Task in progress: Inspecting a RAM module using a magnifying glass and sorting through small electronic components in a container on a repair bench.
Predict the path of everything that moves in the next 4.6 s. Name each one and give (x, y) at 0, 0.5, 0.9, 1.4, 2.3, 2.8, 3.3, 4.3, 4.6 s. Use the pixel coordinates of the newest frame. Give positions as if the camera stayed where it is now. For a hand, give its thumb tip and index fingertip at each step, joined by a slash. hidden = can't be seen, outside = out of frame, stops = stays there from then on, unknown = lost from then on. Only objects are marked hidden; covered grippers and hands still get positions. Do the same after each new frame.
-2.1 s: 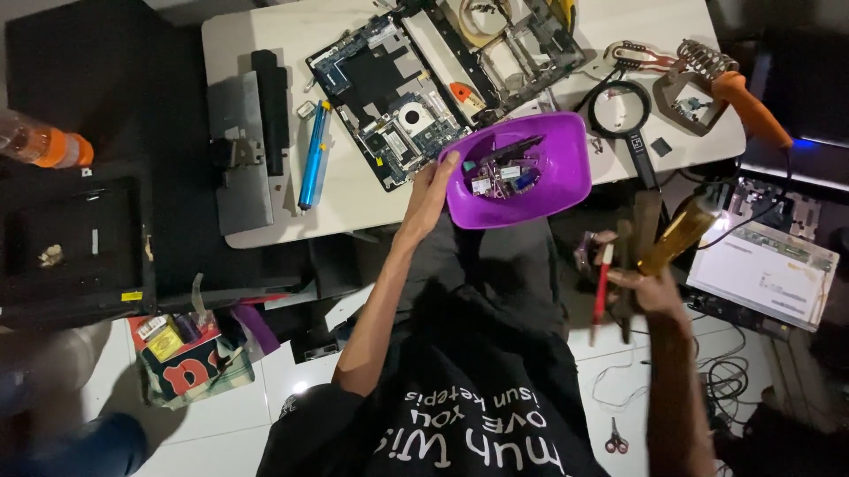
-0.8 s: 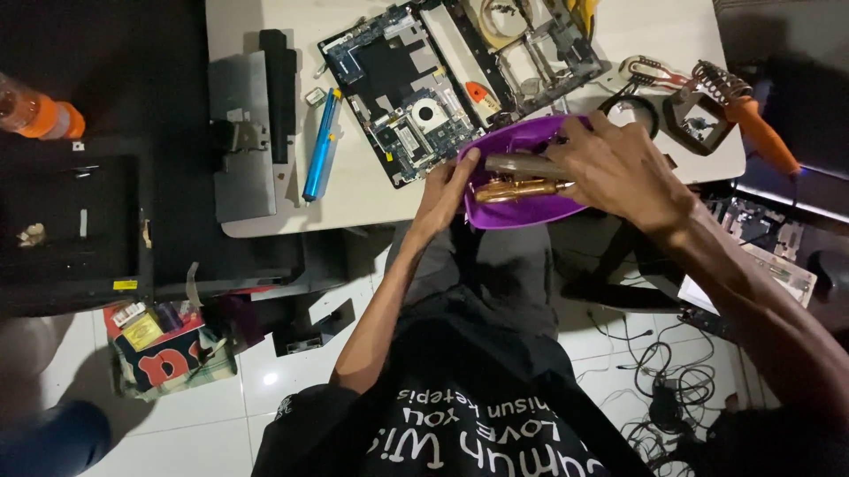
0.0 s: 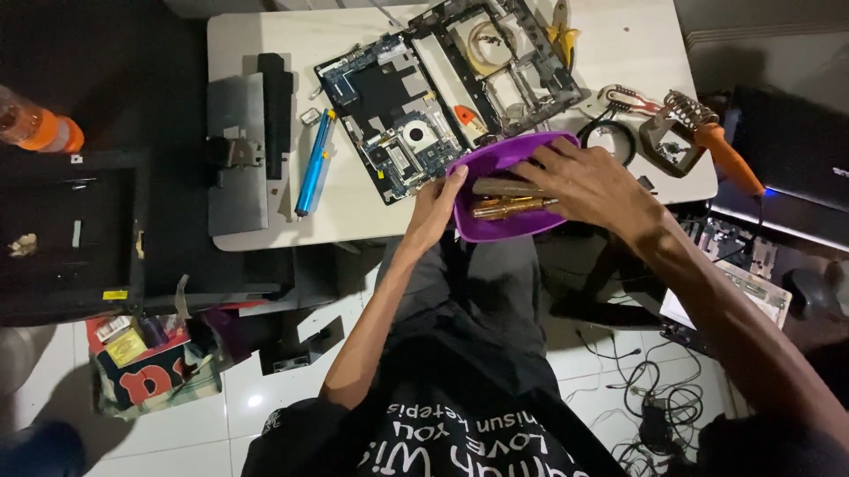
purple plastic container: (517, 187) (520, 185) (523, 192) (529, 193) outside outside (602, 49) (508, 156) (508, 156)
bunch of screwdrivers and files: (527, 197) (535, 193) (540, 211) (544, 211) (678, 1) (676, 9) (608, 82) (510, 185) (502, 174)
left hand: (473, 167)/(464, 206) (472, 168)/(468, 208) (465, 168)/(470, 201) (469, 162)/(477, 187) (466, 198)/(496, 179) (479, 191)/(496, 178) (483, 183)/(489, 167) (472, 180)/(470, 197) (471, 178)/(471, 189)
right hand: (552, 203)/(524, 165) (623, 197)/(522, 151) (584, 166)/(587, 134) (583, 183)/(585, 185) outside/(711, 12) outside/(728, 0) (663, 41)/(668, 58) (531, 169)/(587, 104) (488, 194)/(523, 132)

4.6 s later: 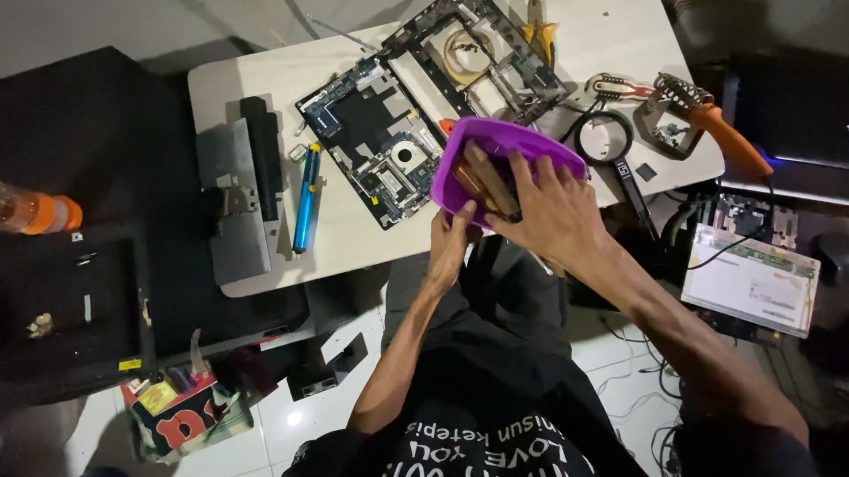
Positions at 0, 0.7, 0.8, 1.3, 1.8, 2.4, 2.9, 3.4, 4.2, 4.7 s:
purple plastic container: (507, 175) (509, 170) (512, 170) (503, 165) (504, 165) (500, 177) (501, 179) (499, 165) (489, 165) (482, 164)
bunch of screwdrivers and files: (503, 195) (501, 180) (501, 175) (516, 170) (560, 154) (628, 148) (624, 155) (585, 148) (511, 163) (500, 157)
left hand: (472, 202)/(474, 211) (482, 200)/(482, 198) (483, 202)/(484, 202) (475, 195)/(478, 214) (479, 196)/(481, 219) (464, 215)/(470, 226) (467, 220)/(464, 221) (465, 196)/(472, 213) (463, 186)/(476, 214) (461, 182)/(478, 211)
right hand: (490, 216)/(519, 151) (503, 194)/(514, 156) (510, 193)/(517, 154) (507, 185)/(517, 144) (540, 163)/(541, 141) (607, 153)/(601, 130) (603, 153)/(604, 154) (565, 160)/(568, 124) (525, 174)/(529, 140) (512, 162)/(521, 138)

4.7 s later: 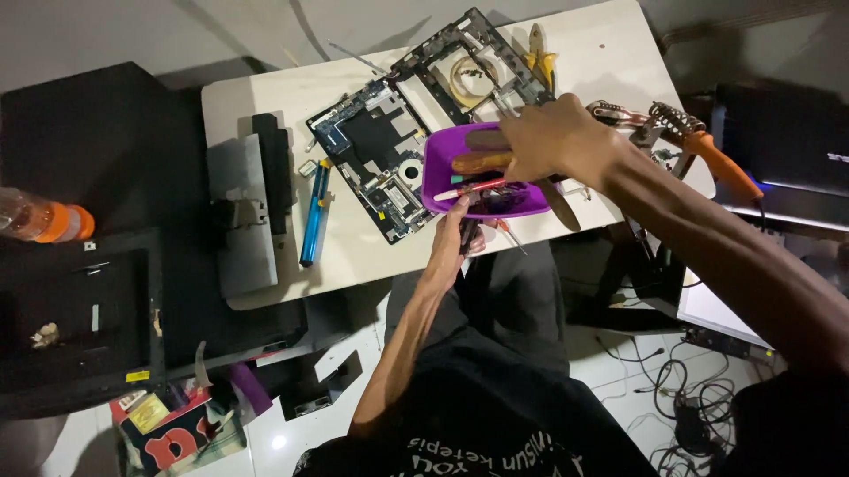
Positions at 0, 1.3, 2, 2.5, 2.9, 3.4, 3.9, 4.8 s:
purple plastic container: (488, 171) (487, 177) (488, 176) (490, 176) (490, 169) (502, 176) (501, 174) (507, 182)
bunch of screwdrivers and files: (505, 164) (500, 176) (497, 177) (499, 174) (498, 175) (505, 177) (508, 175) (510, 188)
green RAM module: (467, 236) (480, 245) (477, 242) (478, 242) (480, 238) (488, 243) (477, 241) (480, 244)
left hand: (467, 188)/(483, 217) (480, 216)/(477, 226) (477, 212)/(480, 217) (478, 207)/(484, 210) (480, 206)/(484, 209) (497, 213)/(493, 220) stops
right hand: (517, 170)/(526, 147) (530, 172)/(538, 159) (520, 176)/(533, 163) (510, 172)/(540, 160) (504, 167)/(529, 165) (506, 182)/(535, 160) (526, 165)/(532, 149) (495, 155)/(498, 135)

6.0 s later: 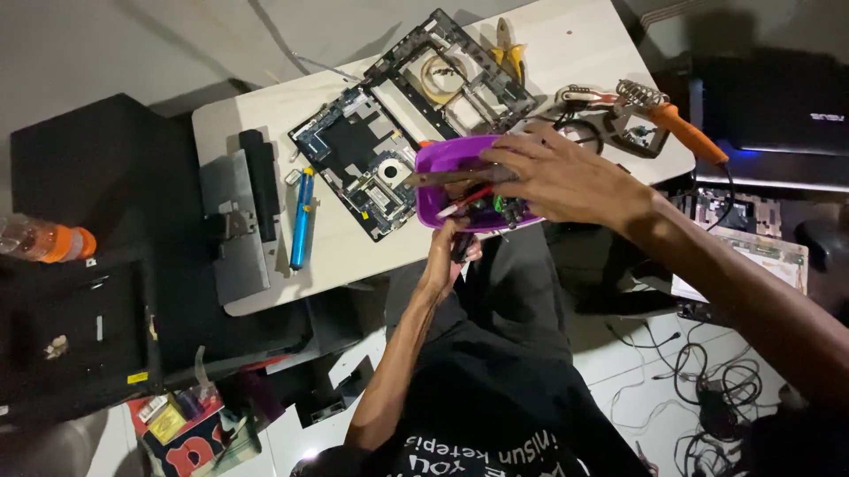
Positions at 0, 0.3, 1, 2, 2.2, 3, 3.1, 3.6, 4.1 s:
purple plastic container: (480, 183) (477, 182) (471, 177) (487, 183) (490, 183) outside outside outside outside
bunch of screwdrivers and files: (479, 186) (475, 184) (468, 181) (487, 180) (491, 178) outside outside outside outside
green RAM module: (462, 245) (461, 245) (460, 244) (458, 250) (465, 249) (439, 212) (436, 205) (435, 211) (433, 212)
left hand: (470, 219)/(463, 232) (467, 216)/(463, 231) (469, 217)/(462, 233) (467, 228)/(466, 217) (474, 227)/(469, 215) (435, 207)/(455, 183) (432, 205)/(451, 179) (432, 211)/(445, 183) (429, 208)/(435, 176)
right hand: (537, 199)/(502, 186) (523, 206)/(501, 181) (490, 201)/(499, 174) (536, 195)/(539, 193) (538, 187)/(541, 205) (662, 1)/(653, 10) (665, 5)/(655, 13) (654, 11)/(644, 22) outside/(711, 7)

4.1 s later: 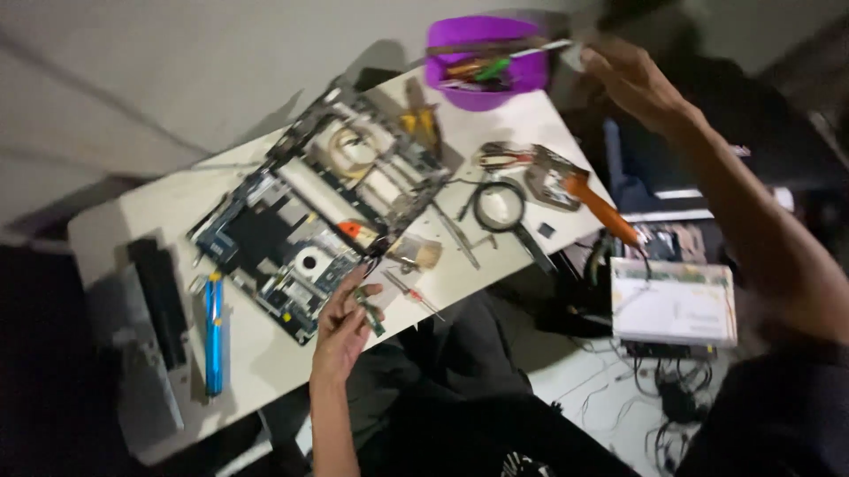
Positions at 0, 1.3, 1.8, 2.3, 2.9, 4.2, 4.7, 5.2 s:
green RAM module: (370, 314) (375, 298) (380, 302) (396, 285) (394, 276) (381, 269) (383, 268) (402, 287)
left hand: (364, 312)/(364, 274) (361, 290)/(365, 275) (373, 292)/(377, 281) (381, 279)/(386, 269) (380, 272)/(387, 263) (369, 262)/(375, 253) (372, 260)/(377, 252) (393, 280)/(396, 271)
right hand: (588, 65)/(584, 76) (479, 356)/(493, 318) (484, 355)/(498, 332) (487, 353)/(504, 333) (485, 350)/(498, 339) (488, 348)/(503, 336) (485, 350)/(499, 339) (485, 348)/(493, 343)

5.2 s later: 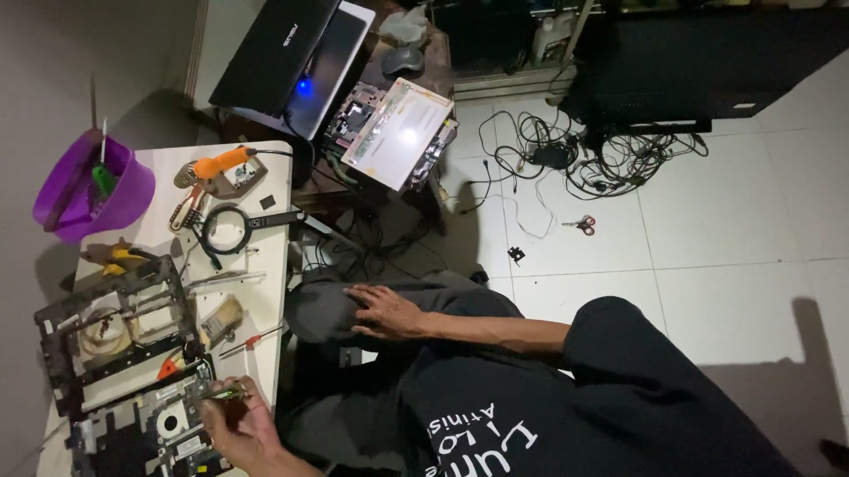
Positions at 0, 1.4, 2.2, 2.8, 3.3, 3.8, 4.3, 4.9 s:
green RAM module: (225, 394) (241, 383) (251, 377) (263, 385) (279, 404) (266, 409) (263, 414) (269, 406)
left hand: (208, 402)/(207, 393) (221, 388)/(219, 384) (228, 380)/(236, 381) (244, 389)/(246, 385) (274, 404)/(269, 404) (273, 424)/(263, 423) (258, 448)/(253, 435) (266, 438)/(262, 428)
right hand: (357, 329)/(361, 319) (350, 346)/(356, 338) (342, 360)/(329, 355) (331, 358)/(336, 357) (286, 409)/(283, 397) (273, 401)/(264, 390) (272, 385)/(265, 384) (275, 377)/(266, 379)

